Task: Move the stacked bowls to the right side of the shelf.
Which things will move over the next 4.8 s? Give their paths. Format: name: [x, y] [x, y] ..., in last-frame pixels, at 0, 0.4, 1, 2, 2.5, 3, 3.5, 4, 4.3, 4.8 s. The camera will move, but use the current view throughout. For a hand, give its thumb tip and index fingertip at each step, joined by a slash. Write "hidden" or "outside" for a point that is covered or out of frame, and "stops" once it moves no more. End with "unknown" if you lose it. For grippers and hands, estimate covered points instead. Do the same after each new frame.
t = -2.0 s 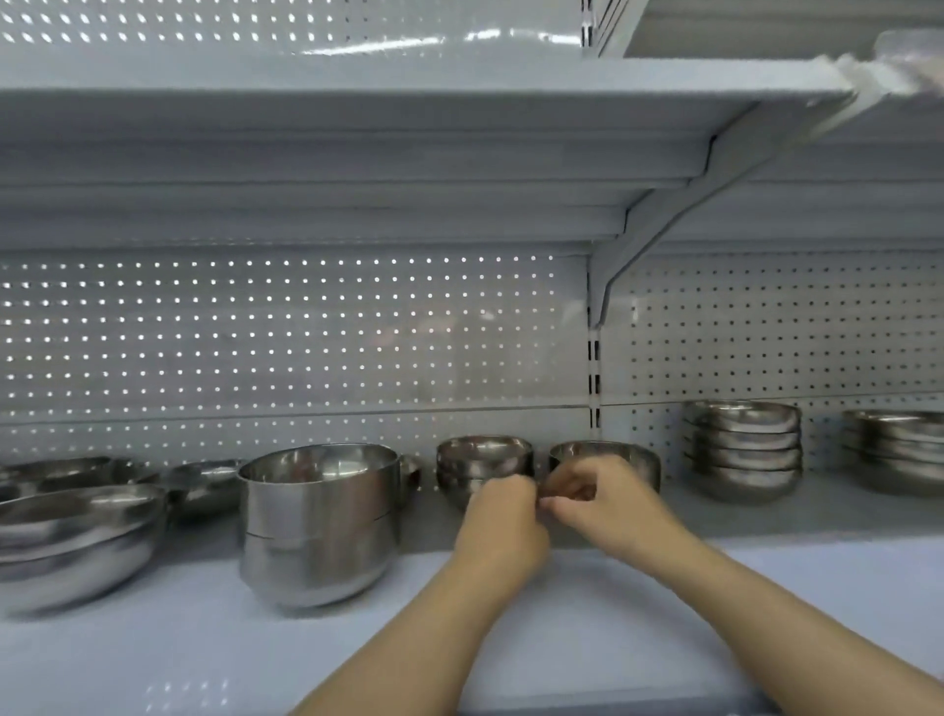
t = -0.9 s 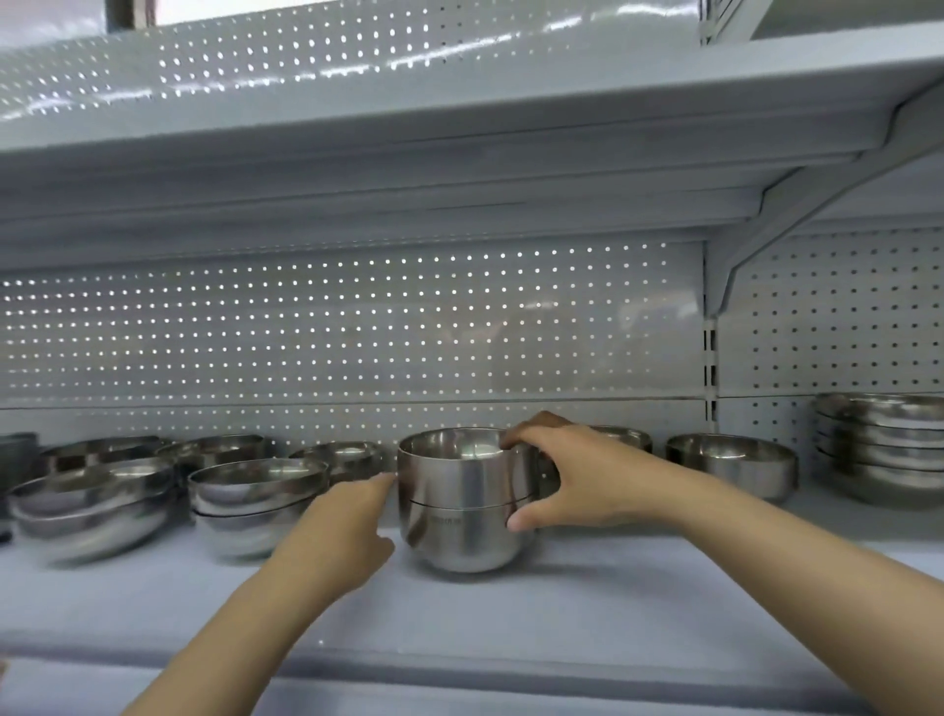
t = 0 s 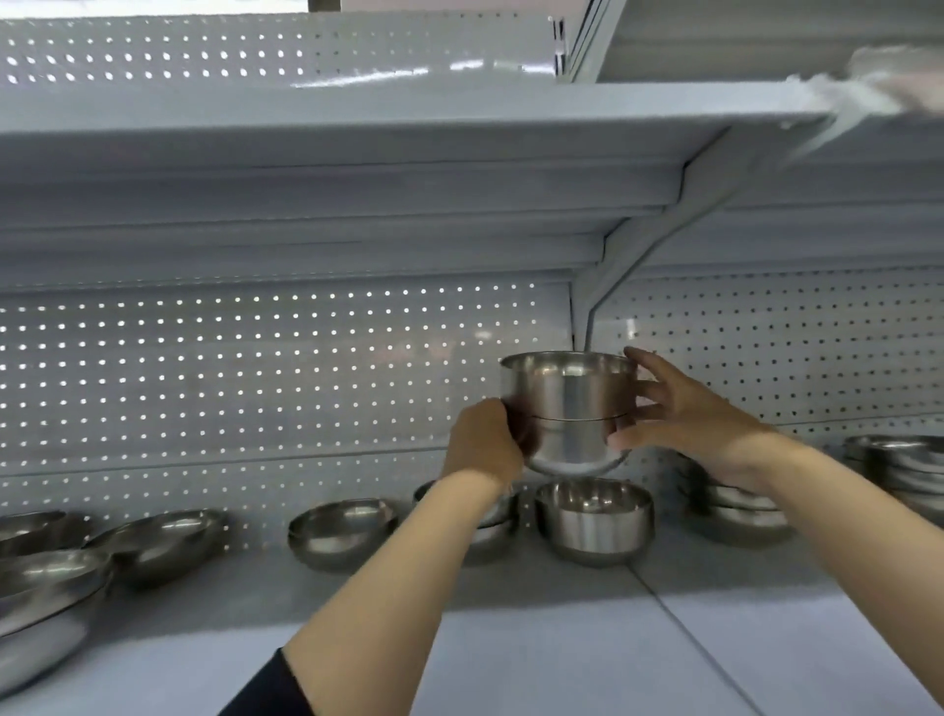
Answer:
pair of deep steel bowls: [568, 412] [586, 457] [590, 465] [617, 456] stops
small steel bowl: [342, 533] [342, 533] [342, 533] [327, 528] [384, 422] [448, 468] [452, 481] [456, 480] [448, 482] [447, 485]
left hand: [510, 437]/[510, 429] [529, 479]/[536, 468] [527, 502]/[529, 469] [298, 552]/[303, 544] [380, 433]/[389, 428] [428, 474]/[439, 462] [431, 490]/[439, 479] [445, 503]/[447, 476] [447, 514]/[434, 473] [442, 515]/[430, 492]
right hand: [602, 452]/[611, 346] [628, 488]/[627, 407] [626, 497]/[623, 422] [366, 540]/[364, 552] [428, 425]/[424, 433] [477, 470]/[468, 470] [482, 485]/[476, 492] [482, 502]/[479, 499] [475, 502]/[475, 500] [470, 484]/[473, 494]

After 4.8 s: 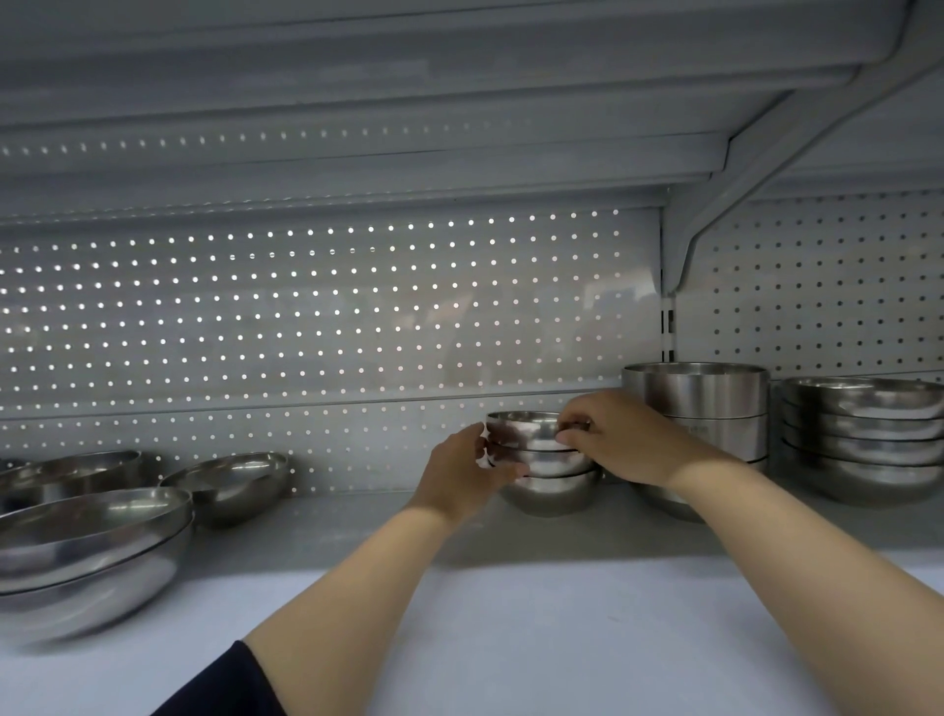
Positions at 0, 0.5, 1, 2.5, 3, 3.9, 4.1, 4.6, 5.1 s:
small steel bowl: [531, 431] [532, 431] [532, 430] outside stops
pair of small steel bowls: [89, 562] [89, 562] [89, 562] [137, 553] [200, 388] [237, 451] stops
left hand: [523, 464]/[506, 439] [525, 473]/[507, 442] [525, 478]/[509, 451] outside [118, 406]/[127, 357] [188, 463]/[194, 440] [186, 465]/[195, 440] [103, 425]/[123, 380] outside
right hand: [557, 431]/[557, 442] [552, 436]/[551, 439] [554, 435]/[549, 439] [37, 596]/[90, 550] [127, 396]/[188, 367] [199, 454]/[248, 431] [200, 454]/[255, 429] [198, 413]/[240, 388] outside

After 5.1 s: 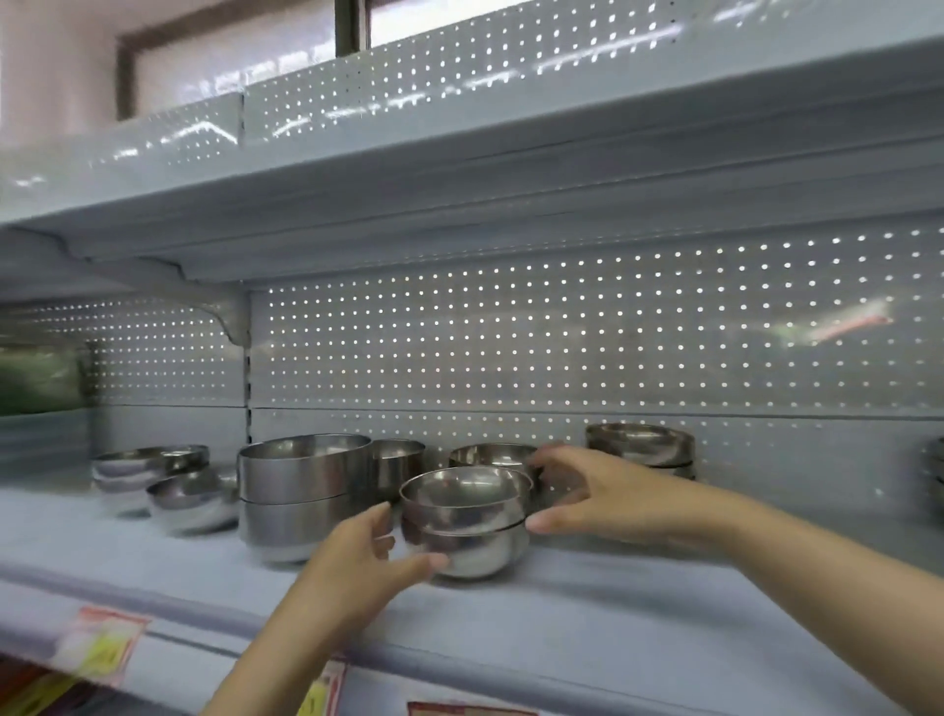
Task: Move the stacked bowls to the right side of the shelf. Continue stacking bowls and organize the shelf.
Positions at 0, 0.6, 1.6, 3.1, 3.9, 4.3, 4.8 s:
pair of shallow steel bowls: [465, 521] [475, 523] [545, 361] [619, 533] [566, 514] stops
pair of deep steel bowls: [304, 496] [304, 496] [304, 496] [304, 496] [307, 498] [314, 484] [454, 370]
left hand: [468, 574]/[432, 526] [463, 573]/[453, 535] [533, 378]/[515, 363] [585, 569]/[563, 528] [229, 493]/[265, 460] [260, 537]/[259, 518] [419, 406]/[433, 408]
right hand: [517, 519]/[513, 463] [496, 542]/[515, 474] [543, 365]/[567, 341] [633, 557]/[655, 500] [277, 501]/[351, 407] [280, 507]/[326, 452] [428, 381]/[475, 341]

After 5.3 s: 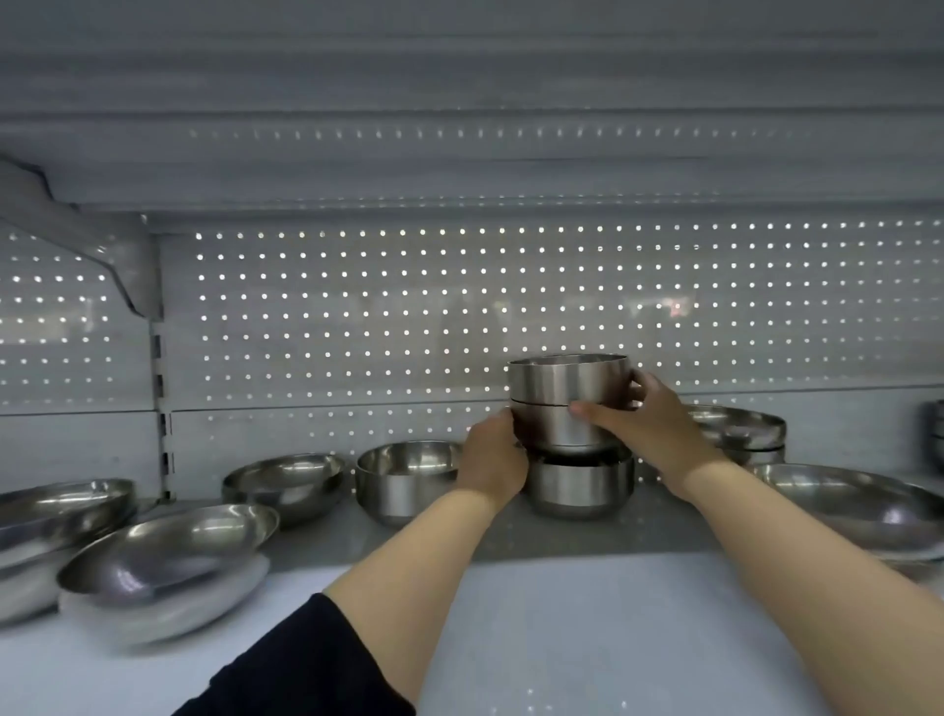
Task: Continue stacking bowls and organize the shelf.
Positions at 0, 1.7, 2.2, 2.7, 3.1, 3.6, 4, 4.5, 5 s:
deep steel bowl: [409, 480] [409, 480] [418, 484] [457, 357] [570, 332] [573, 357] [574, 358] [577, 359] [566, 359]
left hand: [501, 440]/[521, 430] [461, 422]/[464, 398] [394, 512]/[386, 503] [454, 399]/[432, 383] [560, 348]/[543, 333] [567, 353]/[546, 343] [568, 345]/[545, 350] [567, 339]/[545, 354] [352, 387]/[371, 382]
right hand: [570, 404]/[600, 372] [556, 386]/[593, 330] [470, 515]/[449, 452] [488, 360]/[487, 351] [588, 329]/[590, 323] [594, 342]/[598, 349] [595, 336]/[604, 351] [596, 332]/[602, 346] [537, 339]/[531, 327]

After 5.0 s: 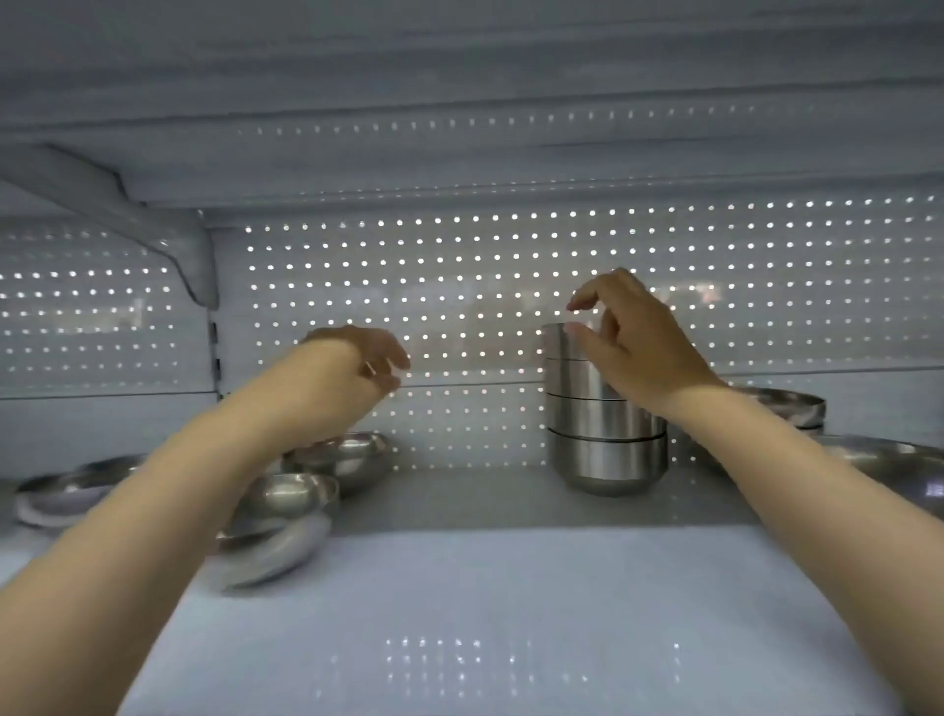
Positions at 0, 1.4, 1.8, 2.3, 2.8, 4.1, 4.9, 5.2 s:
shallow steel bowl: [273, 527] [750, 387] [888, 440] [873, 453] stops
small steel bowl: [342, 461] [342, 461] [342, 461] [342, 461] [350, 465] [174, 454] [154, 454] [154, 454]
left hand: [399, 365]/[416, 360] [713, 396]/[705, 398] [863, 450]/[842, 454] [668, 445]/[684, 414] [327, 459]/[332, 441] [67, 466]/[73, 477] [444, 466]/[475, 442] [564, 515]/[581, 496]
right hand: [572, 319]/[567, 308] [803, 390]/[783, 388] outside [881, 427]/[871, 414] [361, 456]/[343, 451] [111, 455]/[130, 467] [561, 536]/[557, 517] [687, 579]/[679, 559]

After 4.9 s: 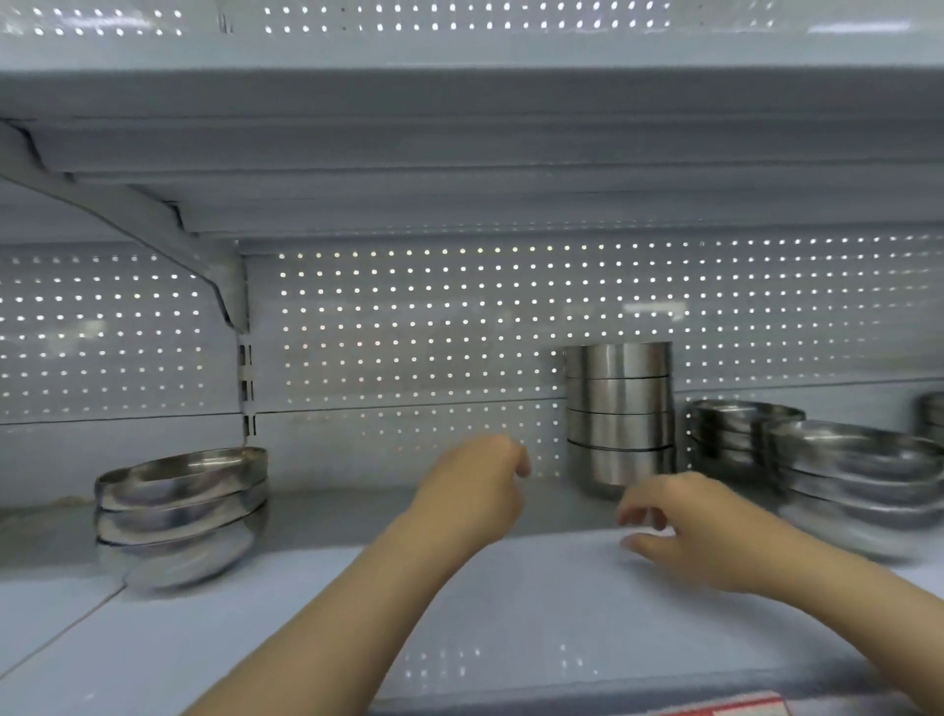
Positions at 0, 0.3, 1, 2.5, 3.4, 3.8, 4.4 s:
deep steel bowl: [619, 468] [619, 468] [619, 468] [631, 469] [633, 469] [634, 469] [639, 463]
left hand: [505, 475]/[526, 453] [610, 515]/[620, 498] [578, 479]/[559, 459] [644, 491]/[559, 426] [647, 491]/[586, 462] [649, 489]/[580, 441] [652, 482]/[607, 453]
right hand: [612, 533]/[603, 518] [721, 565]/[709, 549] [621, 409]/[669, 385] [622, 420]/[649, 407] [640, 399]/[647, 395] [629, 406]/[644, 401] [626, 426]/[626, 418]

